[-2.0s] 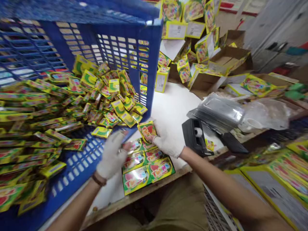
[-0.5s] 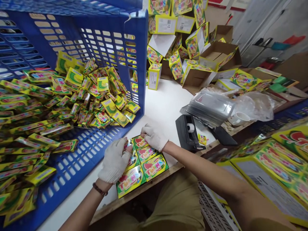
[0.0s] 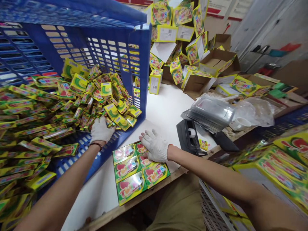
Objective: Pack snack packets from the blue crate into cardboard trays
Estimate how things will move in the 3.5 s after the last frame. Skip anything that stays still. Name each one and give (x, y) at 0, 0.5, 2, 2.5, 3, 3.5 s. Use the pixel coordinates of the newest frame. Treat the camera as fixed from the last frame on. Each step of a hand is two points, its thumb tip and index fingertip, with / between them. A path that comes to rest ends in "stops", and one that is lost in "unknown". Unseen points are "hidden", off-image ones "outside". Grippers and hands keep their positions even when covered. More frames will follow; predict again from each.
yellow-green snack packet: hidden (101, 133) (125, 153) stops
yellow-green snack packet: hidden hidden hidden (124, 137) (145, 142) (143, 146)
left hand: (114, 125)/(106, 119) (100, 137)/(98, 143) (110, 131)/(106, 126) (116, 144)/(122, 136) (132, 150)/(132, 144) (137, 153)/(135, 145)
right hand: (141, 155)/(139, 137) (152, 149)/(146, 144) (145, 158)/(142, 157) (142, 136)/(141, 133) (150, 136)/(147, 130) (146, 144)/(143, 137)

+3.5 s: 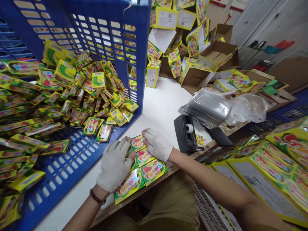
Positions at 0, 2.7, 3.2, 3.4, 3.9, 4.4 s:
clear plastic lid: hidden (136, 176) (136, 163) stops
right hand: (143, 140)/(140, 133) (143, 127)/(149, 124) (143, 132)/(146, 134) (145, 134)/(145, 136) (160, 158)/(152, 145) (198, 144)/(196, 147)

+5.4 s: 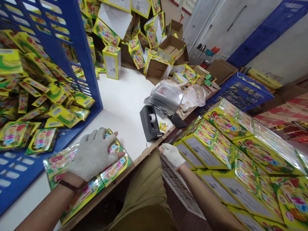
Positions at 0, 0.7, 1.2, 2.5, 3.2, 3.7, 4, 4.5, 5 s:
yellow cardboard tray filled with packets: (88, 172) (88, 172) (91, 169) (104, 132) (103, 132) (103, 134) (103, 132) (103, 131) (108, 136)
clear plastic lid: (88, 171) (88, 171) (90, 167) (104, 131) (103, 131) (102, 132) (103, 130) (103, 128) (108, 134)
strip of clear tape: (158, 144) (121, 141) hidden hidden hidden hidden hidden hidden hidden
strip of clear tape: hidden hidden hidden (158, 137) (150, 149) (116, 152) (118, 150) hidden hidden
left hand: (122, 149)/(116, 133) (117, 144)/(116, 134) (105, 163)/(107, 147) (111, 153)/(113, 156) (107, 158)/(109, 161) (107, 160)/(115, 152) (117, 152)/(113, 154) (82, 134)/(79, 130) unknown
right hand: (158, 145)/(162, 150) (124, 143)/(127, 142) (126, 152)/(121, 145) (161, 141)/(161, 145) (151, 149)/(158, 154) (113, 151)/(123, 155) (113, 151)/(123, 154) (118, 132)/(125, 129) (122, 153)/(111, 149)

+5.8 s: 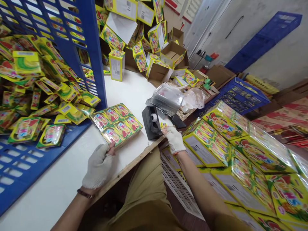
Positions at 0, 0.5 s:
strip of clear tape: (160, 128) (155, 145)
left hand: (113, 148)/(115, 147) (113, 151)/(113, 154)
right hand: (162, 130)/(162, 133) (157, 145)/(160, 148)

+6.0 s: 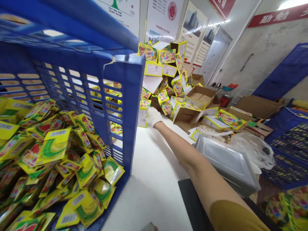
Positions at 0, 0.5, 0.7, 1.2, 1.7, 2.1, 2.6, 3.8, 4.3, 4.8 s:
empty yellow cardboard tray: (144, 114) (161, 132) (161, 150) outside hidden hidden hidden hidden hidden hidden
right hand: (146, 117)/(147, 111) (155, 120)/(157, 118) unknown

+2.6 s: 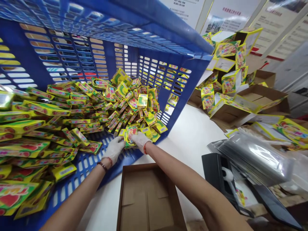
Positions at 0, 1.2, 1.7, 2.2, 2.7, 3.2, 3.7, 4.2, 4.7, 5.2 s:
stack of yellow-green snack packets: (130, 136) (129, 142) (126, 144) (142, 225) stops
bunch of yellow-green snack packets: hidden hidden hidden (153, 156) (153, 156) (154, 155) (145, 148) (138, 138) (124, 151) (121, 160)
yellow-green snack packet: hidden hidden hidden hidden hidden (125, 154) (124, 153) (121, 147) (109, 161) (107, 173)
left hand: (126, 139)/(126, 141) (117, 139)/(120, 138) (117, 142)/(119, 135) unknown
right hand: (129, 134)/(130, 135) (125, 146)/(129, 137) (127, 148)/(127, 139) (135, 220)/(138, 220) (130, 221)/(133, 214) (151, 149)/(155, 145) (146, 152)/(144, 138) (132, 140)/(142, 134) (120, 149)/(126, 142) (118, 169)/(120, 156)

